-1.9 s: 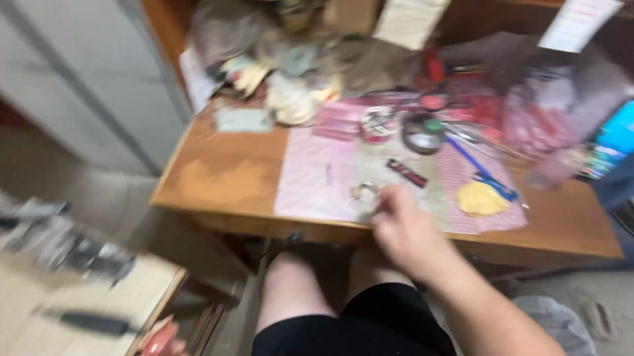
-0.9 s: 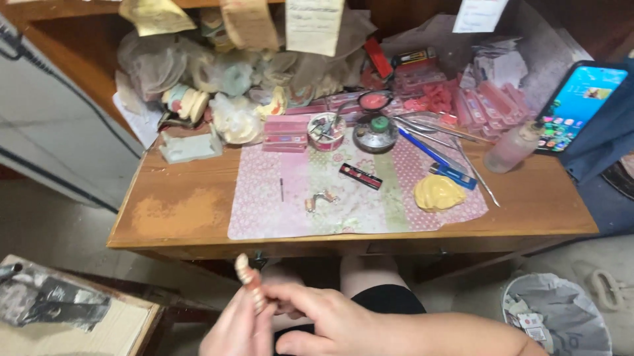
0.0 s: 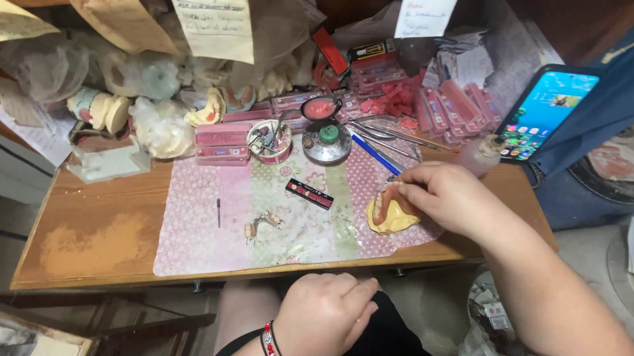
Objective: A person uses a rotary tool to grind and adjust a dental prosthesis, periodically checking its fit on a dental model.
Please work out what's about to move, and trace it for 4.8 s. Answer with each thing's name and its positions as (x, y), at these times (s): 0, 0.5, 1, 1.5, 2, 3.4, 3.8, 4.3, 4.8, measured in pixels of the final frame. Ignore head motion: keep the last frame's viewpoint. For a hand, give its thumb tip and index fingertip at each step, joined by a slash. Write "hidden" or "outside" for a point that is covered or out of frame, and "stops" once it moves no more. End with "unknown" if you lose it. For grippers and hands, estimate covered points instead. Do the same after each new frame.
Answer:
pink denture with white teeth: (391, 199) (391, 204) (391, 202) (391, 204) (393, 212) (436, 292) (445, 322) (453, 316) (452, 313)
yellow plaster dental model: (393, 216) (393, 216) (393, 215) (394, 216) (393, 226) (438, 275) (450, 297) (455, 287) (452, 284)
left hand: (373, 305)/(374, 282) (367, 270)/(369, 254) (359, 246)/(374, 218) (368, 223)/(370, 218) (373, 221)/(363, 209) (426, 304)/(427, 272) (434, 323)/(440, 297) (423, 305)/(436, 282) (418, 294)/(430, 272)
right hand: (404, 184)/(401, 193) (403, 189)/(397, 176) (408, 198)/(404, 197) (409, 200)/(407, 193) (412, 218)/(410, 210) (452, 304)/(473, 265) (462, 315)/(468, 282) (466, 309)/(485, 283) (477, 312)/(489, 285)

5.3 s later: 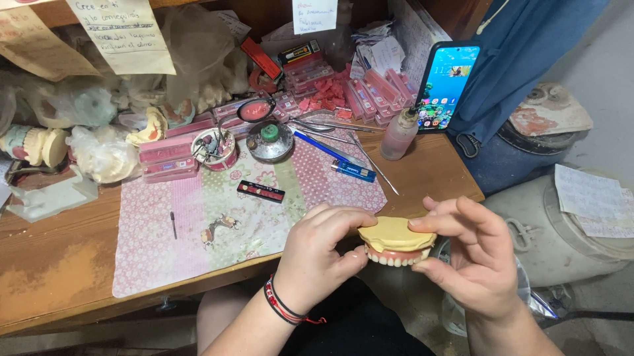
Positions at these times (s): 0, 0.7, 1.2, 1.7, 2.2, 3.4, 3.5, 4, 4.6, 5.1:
yellow plaster dental model: (397, 234) (396, 239) (393, 238) (391, 236) (390, 238) (386, 227) (386, 228) (385, 229) (394, 236) (396, 234)
left hand: (362, 248)/(370, 223) (363, 244)/(369, 225) (359, 247)/(367, 227) (363, 249)/(371, 224) (373, 250)/(377, 225) (362, 247)/(361, 222) (370, 252)/(366, 225) (380, 255)/(378, 229) (390, 262)/(389, 244) (391, 262)/(397, 253)
right hand: (423, 267)/(461, 203) (428, 269)/(474, 203) (426, 267)/(471, 200) (417, 271)/(474, 206) (408, 272)/(475, 218) (413, 246)/(459, 183) (404, 246)/(435, 179) (392, 248)/(411, 180) (396, 243)/(417, 183) (406, 233)/(426, 181)

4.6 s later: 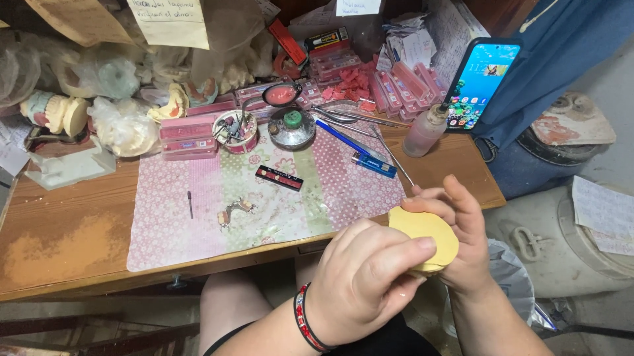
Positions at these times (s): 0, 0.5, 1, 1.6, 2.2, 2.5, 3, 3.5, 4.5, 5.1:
pink denture with white teeth: hidden hidden (422, 256) (400, 226) (377, 188) (378, 190) (390, 191) (217, 307) outside outside
yellow plaster dental model: (426, 237) (429, 236) (425, 238) (389, 205) (377, 202) (380, 206) (384, 194) stops
left hand: (418, 263)/(425, 246) (420, 264)/(432, 256) (414, 255)/(413, 225) (386, 222)/(369, 195) (367, 194)/(355, 184) (371, 187)/(350, 193) (380, 192)/(365, 186) (211, 340)/(195, 324) outside outside
right hand: (421, 245)/(448, 185) (432, 235)/(458, 183) (396, 252)/(403, 192) (403, 248)/(415, 184) (390, 199)/(389, 183) (392, 198)/(393, 178) (393, 218)/(406, 174) (231, 312)/(223, 300) outside outside

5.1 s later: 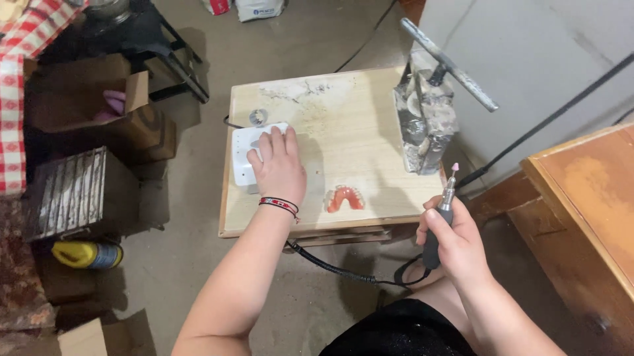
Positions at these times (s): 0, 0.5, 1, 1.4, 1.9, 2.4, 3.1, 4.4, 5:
rotary tool handpiece with pink bur: (439, 222) (452, 227) (398, 174) (397, 157) (423, 186) stops
left hand: (296, 167)/(287, 131) (315, 170)/(316, 179) (336, 176)/(332, 178) (388, 188)/(387, 189) outside outside outside outside outside
right hand: (430, 211)/(425, 209) (438, 222)/(436, 216) (394, 195)/(401, 166) (401, 189)/(395, 171) outside outside outside outside outside

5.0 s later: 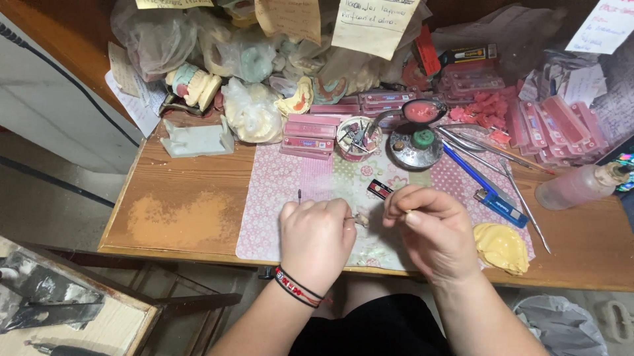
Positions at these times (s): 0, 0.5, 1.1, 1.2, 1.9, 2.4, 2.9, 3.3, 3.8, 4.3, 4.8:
rotary tool handpiece with pink bur: (67, 351) (67, 351) (67, 351) (67, 351) outside outside outside outside outside outside outside
metal-frame partial denture: (360, 221) (348, 227) (274, 312) hidden hidden hidden hidden hidden hidden hidden hidden
small artificial tooth: (409, 213) (406, 235) outside outside hidden hidden outside outside outside outside outside
left hand: (345, 218)/(344, 220) (355, 228)/(348, 224) outside outside outside outside outside outside outside outside outside
right hand: (402, 218)/(398, 204) (405, 242)/(400, 227) outside/(180, 346) outside outside/(75, 335) outside outside outside outside outside outside

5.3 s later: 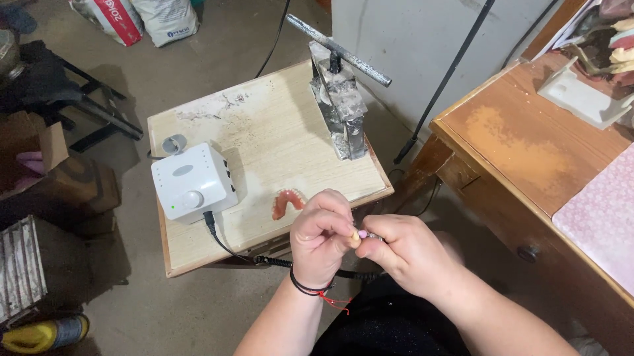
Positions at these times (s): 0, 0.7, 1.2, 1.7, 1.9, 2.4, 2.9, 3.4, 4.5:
left hand: (357, 240)/(351, 236) (357, 232)/(352, 229) (360, 230)/(353, 228) (360, 227)/(352, 225) (360, 225)/(353, 224) (356, 229)/(352, 230) stops
right hand: (361, 249)/(380, 250) (356, 237)/(383, 247) (359, 230)/(376, 244) (360, 229)/(375, 240) (361, 229)/(375, 238) (359, 233)/(373, 242) (360, 233)/(373, 241) (360, 232)/(374, 239) (358, 237)/(373, 242)

